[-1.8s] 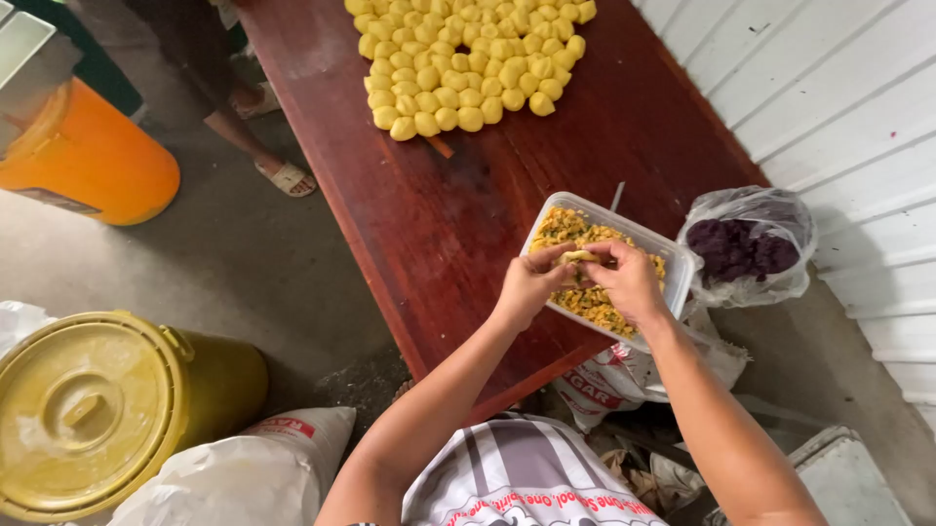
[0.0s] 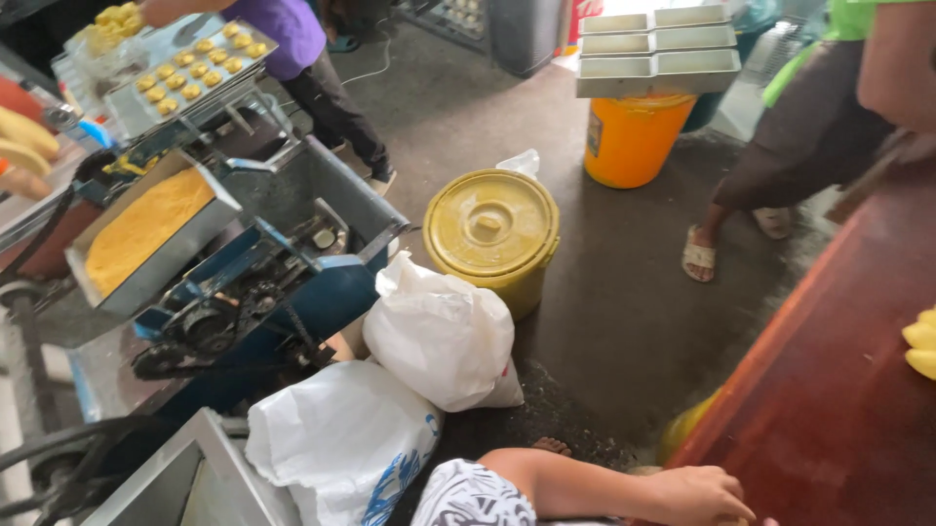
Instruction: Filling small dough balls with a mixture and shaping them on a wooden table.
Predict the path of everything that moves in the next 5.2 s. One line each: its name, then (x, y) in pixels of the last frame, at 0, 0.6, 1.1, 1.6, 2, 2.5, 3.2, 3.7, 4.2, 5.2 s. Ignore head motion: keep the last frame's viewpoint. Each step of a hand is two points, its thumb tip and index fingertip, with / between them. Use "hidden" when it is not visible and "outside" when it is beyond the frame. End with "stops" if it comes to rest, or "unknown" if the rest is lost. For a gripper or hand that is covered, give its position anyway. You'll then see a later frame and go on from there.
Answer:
yellow dough ball: hidden outside outside outside outside (803, 491) stops
yellow dough ball: (930, 373) (930, 373) (930, 373) (930, 373) (930, 373) (930, 373) (828, 484) (767, 519) outside outside
left hand: outside/(747, 520) outside/(719, 525) (706, 519)/outside outside outside/(833, 510) (902, 400)/(933, 380) (811, 493)/(855, 486) outside outside outside

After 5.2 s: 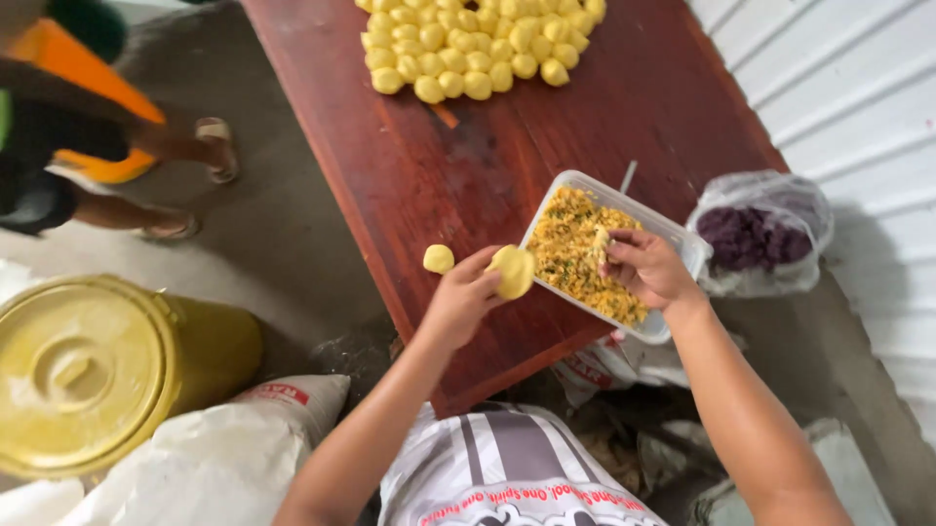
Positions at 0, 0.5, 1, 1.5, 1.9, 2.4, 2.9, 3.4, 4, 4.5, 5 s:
yellow dough ball: (510, 272) (569, 233) (562, 235) (520, 234) (538, 237) (568, 250) (553, 277) (470, 326) (458, 330) (459, 327) hidden
left hand: (498, 272)/(504, 250) (565, 235)/(560, 216) (557, 236)/(563, 218) (520, 233)/(517, 216) (525, 238)/(530, 218) (561, 249)/(571, 232) (548, 294)/(543, 249) (473, 332)/(468, 315) (452, 344)/(451, 331) (453, 326)/(441, 309) (427, 280)/(432, 267)
right hand: (615, 246)/(609, 238) (586, 248)/(577, 221) (576, 244)/(574, 219) (557, 264)/(559, 247) (567, 241)/(568, 231) (579, 252)/(575, 232) (567, 293)/(564, 261) (479, 336)/(473, 316) (470, 340)/(465, 331) (474, 329)/(464, 317) (502, 317)/(497, 298)

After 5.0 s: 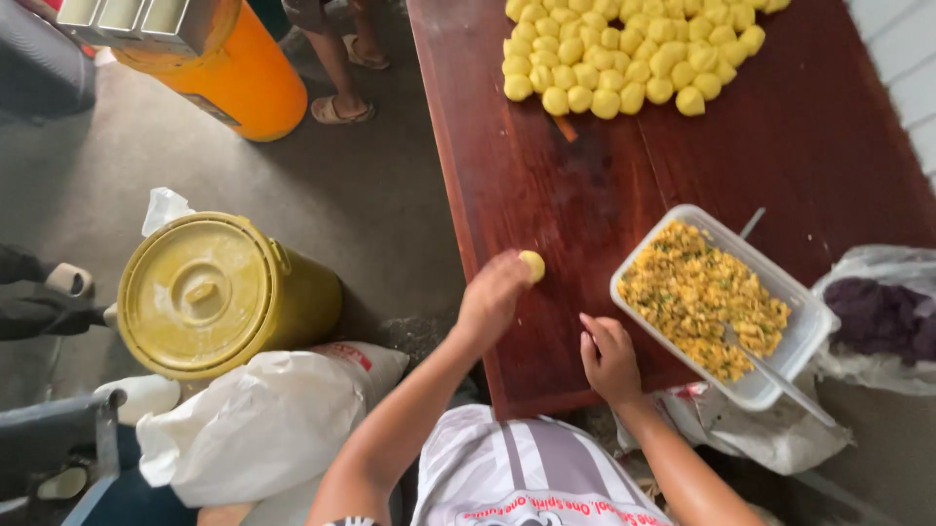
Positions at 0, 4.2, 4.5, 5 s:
yellow dough ball: (518, 88) (544, 311) (588, 272) (655, 265)
left hand: (519, 283)/(527, 271) (544, 295)/(551, 282) (578, 266)/(586, 248) (648, 257)/(655, 239)

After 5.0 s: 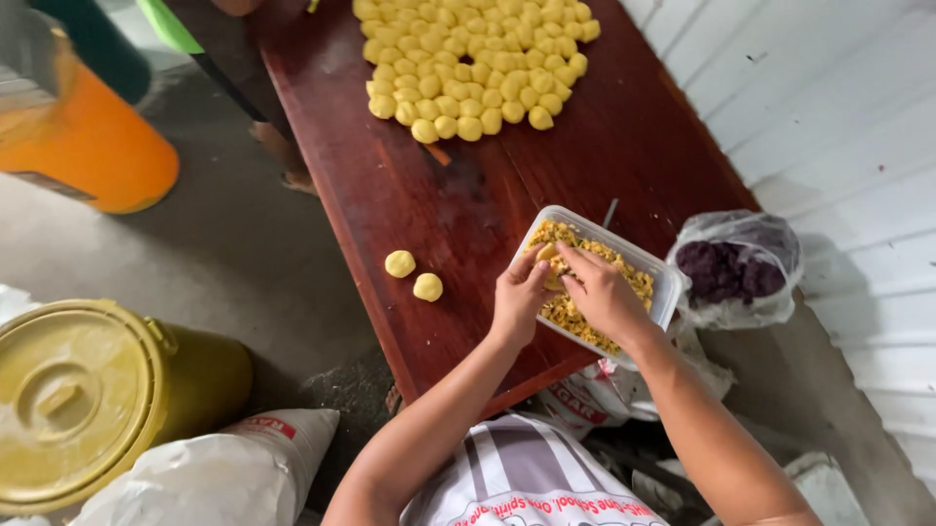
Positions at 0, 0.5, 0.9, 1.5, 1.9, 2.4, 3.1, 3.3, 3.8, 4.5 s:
yellow dough ball: (551, 266) (554, 272) (563, 277) (479, 314) (445, 349) (446, 351) (461, 358) (484, 387) hidden hidden
yellow dough ball: (382, 107) (382, 107) (382, 107) (382, 107) (382, 107) (382, 107) (382, 107) (382, 107) (382, 107) (385, 169)
left hand: (545, 261)/(549, 244) (554, 270)/(556, 252) (560, 280)/(562, 261) (476, 334)/(476, 289) (443, 353)/(447, 336) (443, 364)/(451, 339) (461, 356)/(452, 342) (474, 381)/(481, 370) (396, 223)/(386, 199) (386, 171)/(370, 152)
right hand: (564, 275)/(559, 248) (588, 279)/(587, 254) (571, 281)/(567, 271) (492, 317)/(486, 294) (456, 362)/(453, 332) (459, 362)/(459, 352) (491, 341)/(483, 327) (500, 345)/(493, 331) (484, 340)/(483, 323) (474, 337)/(474, 320)

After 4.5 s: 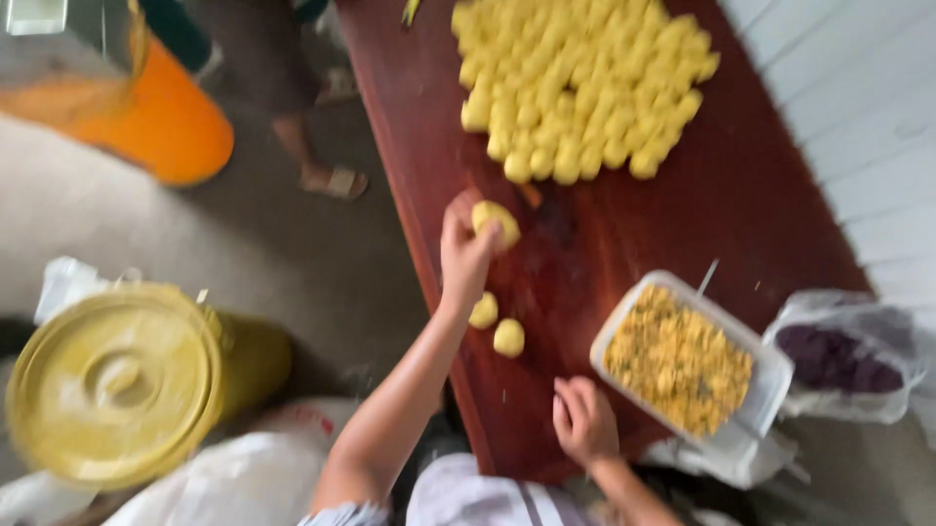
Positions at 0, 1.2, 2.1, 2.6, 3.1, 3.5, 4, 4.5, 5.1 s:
yellow dough ball: (494, 225) (518, 427) (634, 362) (650, 355) (660, 354) (652, 362) (658, 385) (630, 388) (563, 385)
left hand: (494, 226)/(478, 202) (521, 394)/(526, 374) (626, 358)/(628, 343) (655, 362)/(650, 336) (659, 364)/(659, 337) (649, 367)/(649, 344) (651, 387)/(653, 363) (623, 386)/(622, 377) (562, 389)/(557, 362)
right hand: (556, 402)/(558, 384) (619, 370)/(619, 337) (688, 368)/(683, 353) (692, 368)/(685, 347) (678, 376)/(676, 352) (707, 359)/(715, 340) (677, 390)/(671, 373) (643, 413)/(652, 401) (568, 410)/(568, 380)

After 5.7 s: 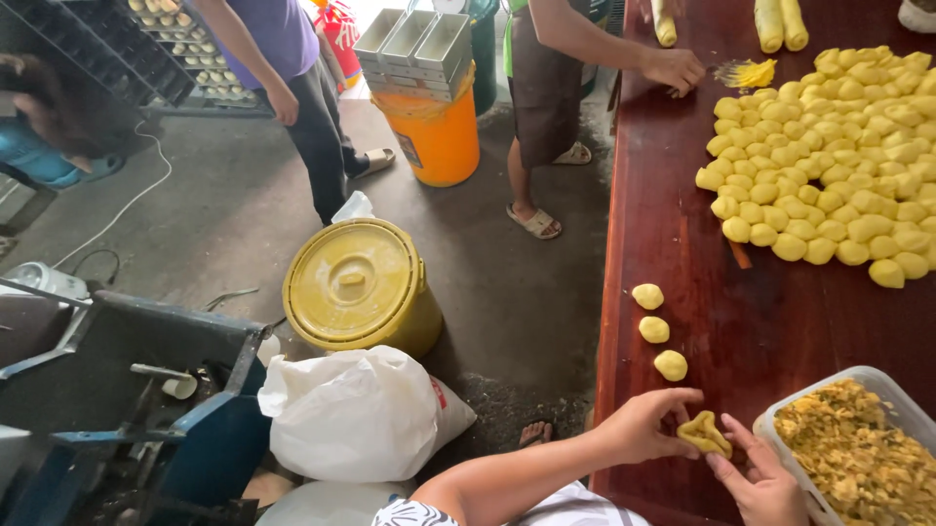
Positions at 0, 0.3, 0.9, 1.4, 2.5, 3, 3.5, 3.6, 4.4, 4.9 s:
yellow dough ball: (705, 434) (677, 462) (659, 441) (657, 443) hidden (701, 300) stops
yellow dough ball: (709, 178) (709, 178) (709, 178) (709, 178) (709, 178) (692, 260) (668, 370) (646, 414) (616, 404) (641, 416)
left hand: (695, 454)/(699, 410) (683, 487)/(683, 451) (643, 459)/(662, 409) (645, 446)/(653, 435) (727, 331)/(735, 282) (726, 184)/(704, 177) (683, 389)/(683, 358) (652, 420)/(653, 399) (704, 420)/(705, 370) (715, 405)/(729, 362)
right hand: (713, 456)/(721, 420) (693, 481)/(694, 465) (657, 465)/(667, 437) (661, 458)/(668, 438) (716, 435)/(718, 417) unknown

